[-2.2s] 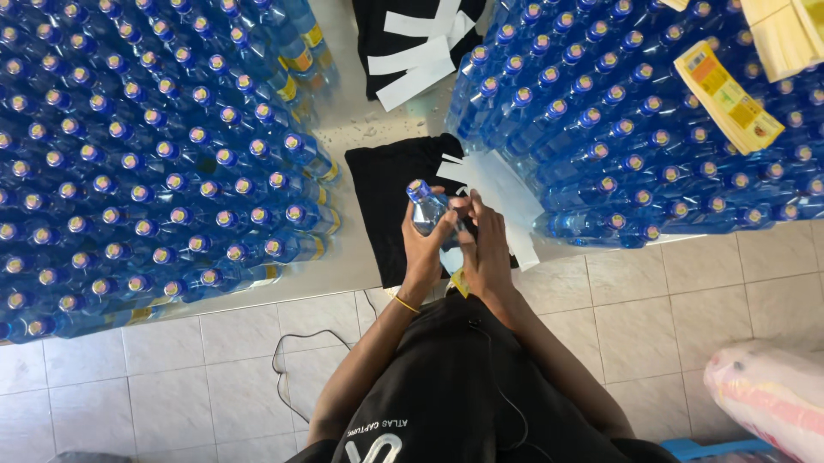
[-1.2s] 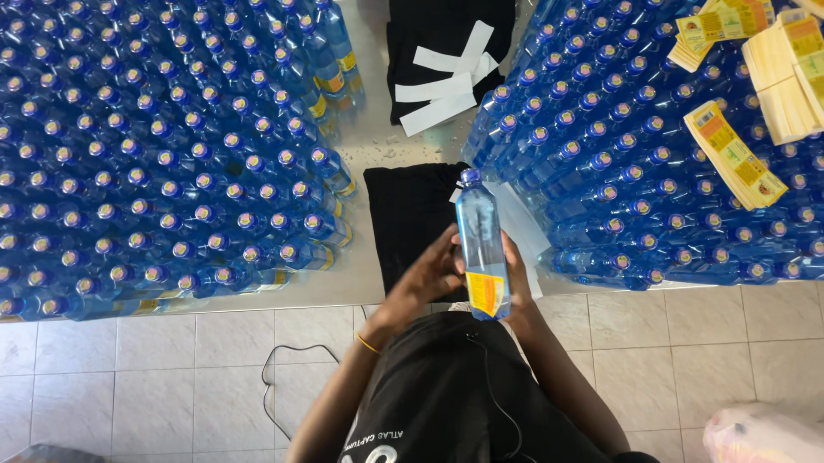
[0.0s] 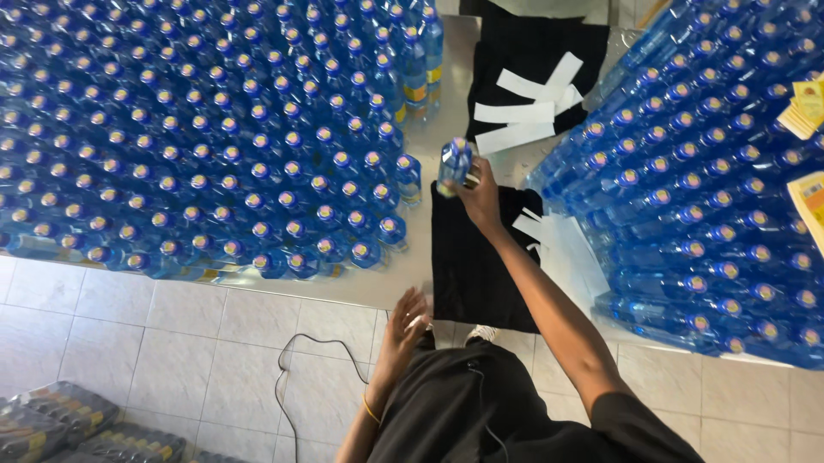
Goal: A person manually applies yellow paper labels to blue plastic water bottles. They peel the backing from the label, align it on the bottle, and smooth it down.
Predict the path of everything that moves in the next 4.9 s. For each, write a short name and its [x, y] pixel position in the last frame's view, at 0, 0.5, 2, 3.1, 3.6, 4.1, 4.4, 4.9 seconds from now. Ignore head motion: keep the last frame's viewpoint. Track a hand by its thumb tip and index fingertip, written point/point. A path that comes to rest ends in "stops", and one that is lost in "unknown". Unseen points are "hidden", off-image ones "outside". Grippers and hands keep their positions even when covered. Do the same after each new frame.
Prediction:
blue plastic water bottle: [455, 167] [411, 114] hidden hidden hidden hidden hidden hidden
blue plastic water bottle: hidden hidden [589, 175] [505, 279] stops
yellow paper label: hidden hidden outside [563, 284] [566, 282] [581, 280] [566, 282] [554, 296]
left hand: [429, 325]/[415, 295] [430, 318]/[429, 299] [595, 192]/[576, 154] [524, 279]/[494, 244] [539, 262]/[539, 257] [560, 281]/[561, 282] [560, 284]/[559, 283] [560, 295]/[559, 294]
right hand: [440, 184]/[463, 163] [401, 135]/[424, 101] outside [575, 302]/[576, 289] [577, 295]/[579, 278] [568, 290]/[578, 269] [564, 296]/[564, 278] [572, 295]/[575, 295]

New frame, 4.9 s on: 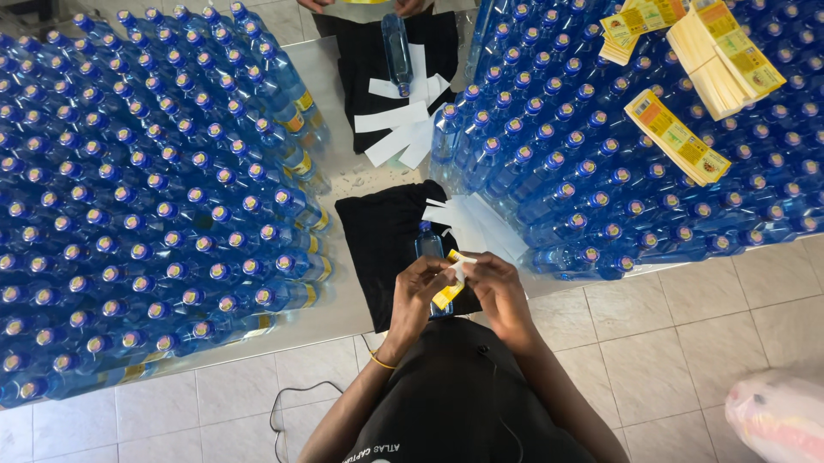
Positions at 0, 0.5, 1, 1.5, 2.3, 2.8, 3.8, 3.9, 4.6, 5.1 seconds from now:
yellow paper label: [451, 279] [452, 271] [464, 276] [480, 264] [528, 255] [519, 246] [436, 298] stops
left hand: [453, 277]/[455, 275] [410, 249]/[415, 250] [444, 263]/[443, 253] [494, 292]/[480, 254] [452, 211]/[456, 214] [451, 220]/[452, 224] [428, 307]/[424, 311] stops
right hand: [466, 273]/[470, 272] [479, 315]/[478, 312] [479, 269]/[476, 265] [488, 267]/[487, 258] [577, 275]/[574, 268] [519, 288]/[513, 280] [453, 301]/[457, 301] stops

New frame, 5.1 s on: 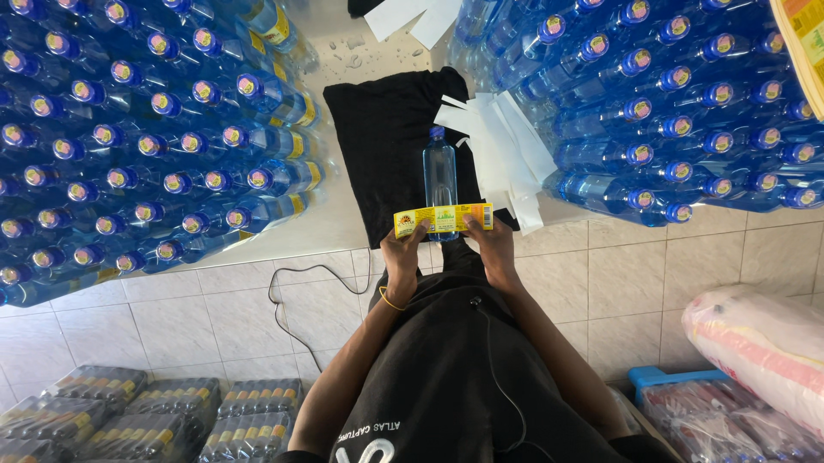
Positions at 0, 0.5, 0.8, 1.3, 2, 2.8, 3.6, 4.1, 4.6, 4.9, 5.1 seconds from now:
blue plastic water bottle: [440, 185] [440, 185] [441, 181] [424, 208] [429, 183] [465, 185] [437, 147] [336, 84] [271, 29] hidden hidden
yellow paper label: [443, 220] [444, 219] [450, 215] [446, 253] [454, 220] [463, 244] [415, 196] [327, 111] hidden hidden hidden
left hand: [434, 226]/[424, 237] [436, 223]/[425, 232] [434, 226]/[424, 219] [408, 222]/[420, 145] [437, 164]/[414, 152] [452, 250]/[435, 185] [428, 247]/[377, 194] [322, 260]/[340, 270] [318, 213]/[346, 216] [461, 178]/[450, 143] [570, 208]/[602, 168]
right hand: [463, 223]/[467, 223] [450, 230]/[464, 219] [445, 234]/[471, 217] [483, 248]/[467, 223] [443, 251]/[463, 194] [496, 189]/[453, 190] [438, 177]/[442, 149] [322, 119]/[346, 79] [302, 76]/[316, 48] [444, 163]/[445, 96] [686, 108]/[717, 32]

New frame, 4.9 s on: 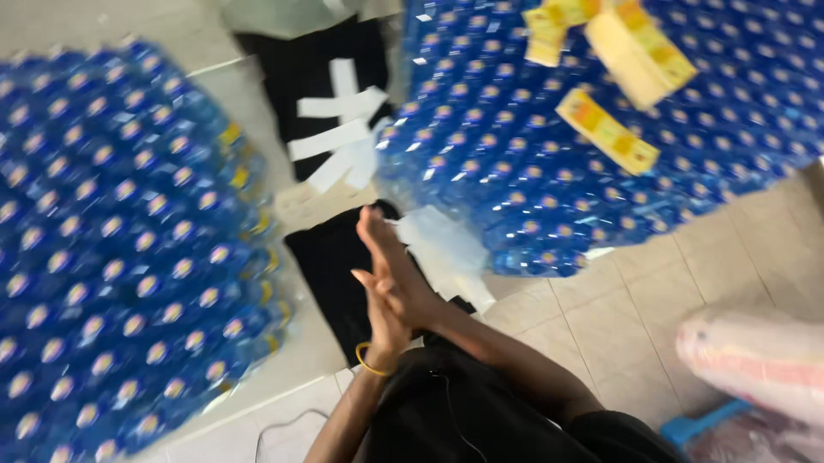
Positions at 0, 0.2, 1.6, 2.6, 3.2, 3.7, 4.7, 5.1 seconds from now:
blue plastic water bottle: hidden hidden [379, 270] [398, 294] stops
yellow paper label: hidden hidden [487, 266] [417, 291] [418, 296] [437, 311] [409, 291] [420, 329]
left hand: [411, 280]/[396, 255] [494, 282]/[508, 247] [375, 254]/[353, 261] [379, 288]/[385, 285] [409, 299]/[414, 296] [423, 299]/[426, 296] [373, 288]/[378, 285] [413, 302]/[413, 294]
right hand: [391, 272]/[379, 225] [535, 198]/[535, 151] [502, 271]/[502, 266] [428, 298]/[428, 278] [416, 309]/[413, 289] [427, 303]/[423, 293] [481, 300]/[477, 288] [441, 303]/[435, 300]

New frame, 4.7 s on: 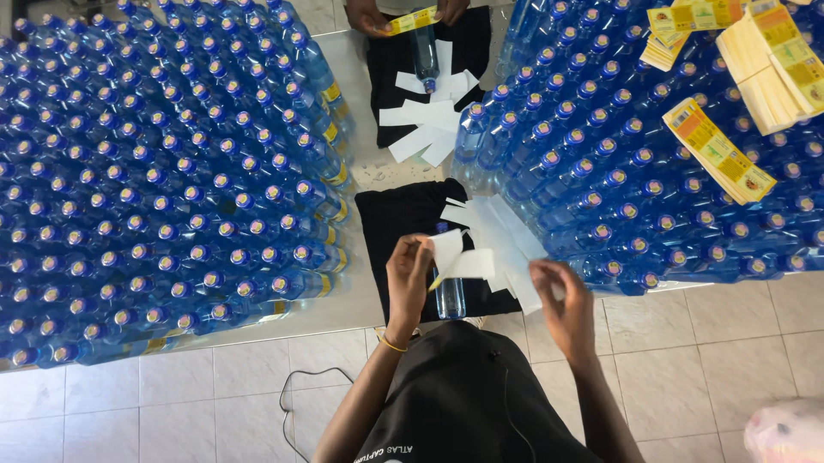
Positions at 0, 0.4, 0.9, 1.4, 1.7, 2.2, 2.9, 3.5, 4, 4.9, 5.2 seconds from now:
yellow paper label: [460, 261] [463, 296] [498, 265] [517, 283] [529, 288] [543, 271] [471, 275] [439, 290] [450, 297] stops
left hand: [426, 250]/[431, 250] [462, 270]/[463, 264] [487, 294]/[486, 264] [507, 269]/[513, 266] [515, 259]/[519, 268] [475, 219]/[477, 224] [434, 255]/[462, 276] [416, 293]/[417, 290] [431, 305]/[426, 308] stops
right hand: [530, 285]/[529, 274] [489, 276]/[484, 272] [520, 268]/[512, 262] [527, 275]/[518, 267] [534, 272]/[526, 266] [594, 297]/[590, 289] [479, 308]/[467, 303] [509, 307]/[502, 290] [471, 305]/[474, 306] stops

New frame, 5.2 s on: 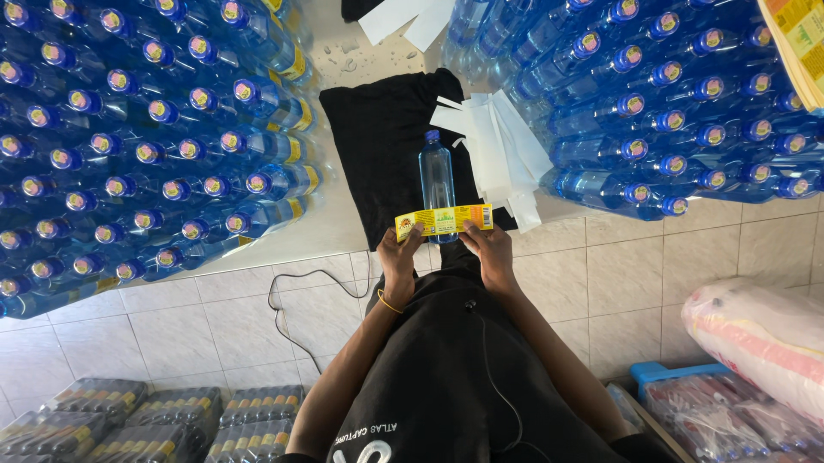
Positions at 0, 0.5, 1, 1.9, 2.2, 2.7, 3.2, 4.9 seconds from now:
blue plastic water bottle: [438, 186] [440, 186] [419, 206] [417, 190] [436, 195] [468, 183] [464, 155] hidden
yellow paper label: [444, 221] [448, 220] [441, 248] [444, 229] [459, 237] [471, 242] [449, 215] hidden
left hand: [423, 230]/[412, 238] [431, 225]/[421, 232] [373, 240]/[385, 206] [421, 162]/[392, 124] [418, 152]/[412, 128] [456, 249]/[439, 177] [464, 221]/[430, 165] [560, 214]/[593, 176]
right hand: [464, 229]/[469, 229] [444, 241]/[470, 218] [467, 270]/[469, 233] [431, 247]/[453, 189] [446, 272]/[453, 193] [489, 194]/[455, 189] [472, 179]/[455, 163] [656, 101]/[684, 32]

